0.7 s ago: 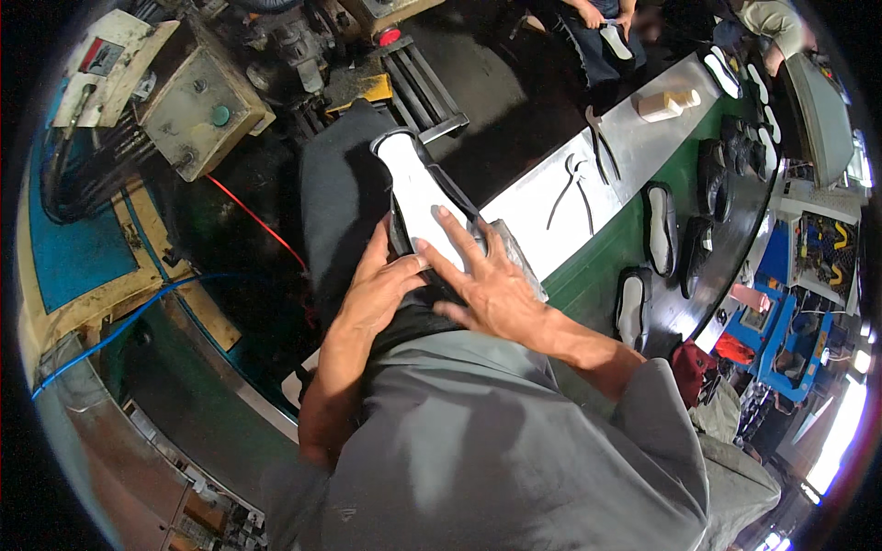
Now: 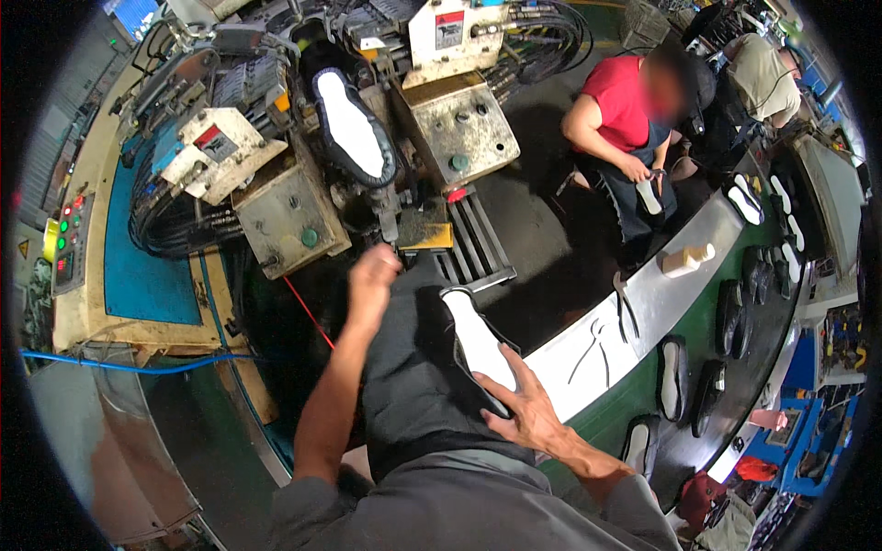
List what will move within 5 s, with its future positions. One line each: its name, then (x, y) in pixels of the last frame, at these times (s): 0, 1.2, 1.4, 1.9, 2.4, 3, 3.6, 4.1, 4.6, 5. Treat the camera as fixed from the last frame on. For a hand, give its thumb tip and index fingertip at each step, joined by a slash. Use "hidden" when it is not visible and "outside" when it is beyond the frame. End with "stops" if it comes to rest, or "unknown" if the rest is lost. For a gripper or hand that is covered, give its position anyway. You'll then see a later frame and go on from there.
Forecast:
black shoe with white insole: (478, 350) (331, 111) (336, 109) (319, 67) (314, 49) hidden hidden hidden hidden hidden
black shoe with white insole: (350, 124) (323, 342) (338, 345) (372, 326) (376, 311) (367, 343) (190, 387) stops
black shoe with white insole: (639, 448) (639, 448) (639, 448) (639, 448) (639, 448) (639, 448) (639, 448) (639, 448) (635, 466) (600, 386)
left hand: (389, 258)/(396, 254) (288, 340)/(337, 328) (303, 339)/(352, 327) (339, 313)/(378, 313) (346, 298)/(385, 297) (350, 363)/(358, 330) (203, 394)/(189, 384) (443, 315)/(451, 302) (481, 338)/(485, 325) (567, 389)/(570, 352)
right hand: (487, 416)/(477, 378) (356, 185)/(334, 145) (358, 186)/(340, 145) (325, 119)/(313, 86) (311, 93)/(304, 67) (370, 273)/(365, 269) (439, 342)/(430, 334) (643, 453)/(650, 450) (605, 475)/(637, 466) (576, 389)/(581, 375)

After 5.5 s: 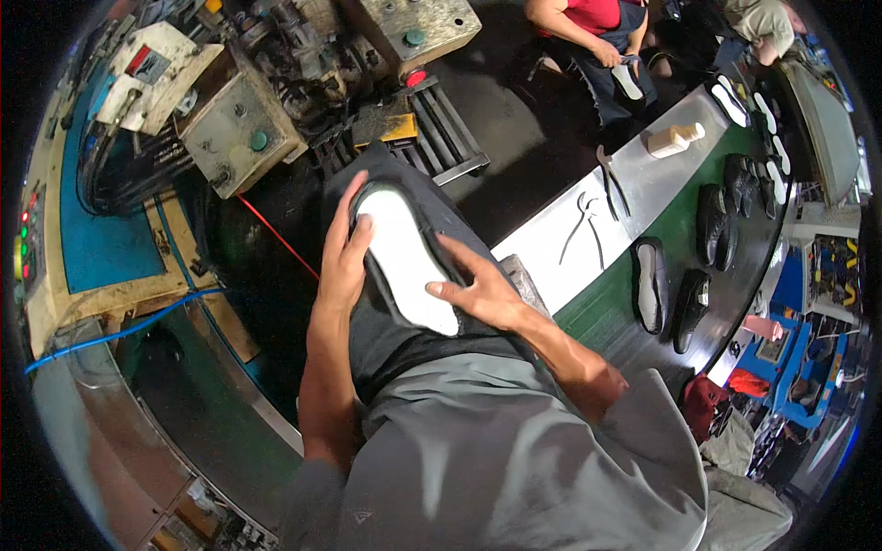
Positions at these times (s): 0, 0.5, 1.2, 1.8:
black shoe with white insole: (407, 259) (414, 263) (419, 262) (433, 264)
left hand: (369, 212)/(361, 176) (387, 207)/(377, 180) (392, 204)/(388, 177) (411, 205)/(405, 192)
right hand: (430, 286)/(445, 237) (392, 241)/(407, 177) (399, 234)/(401, 167) (420, 211)/(418, 175)

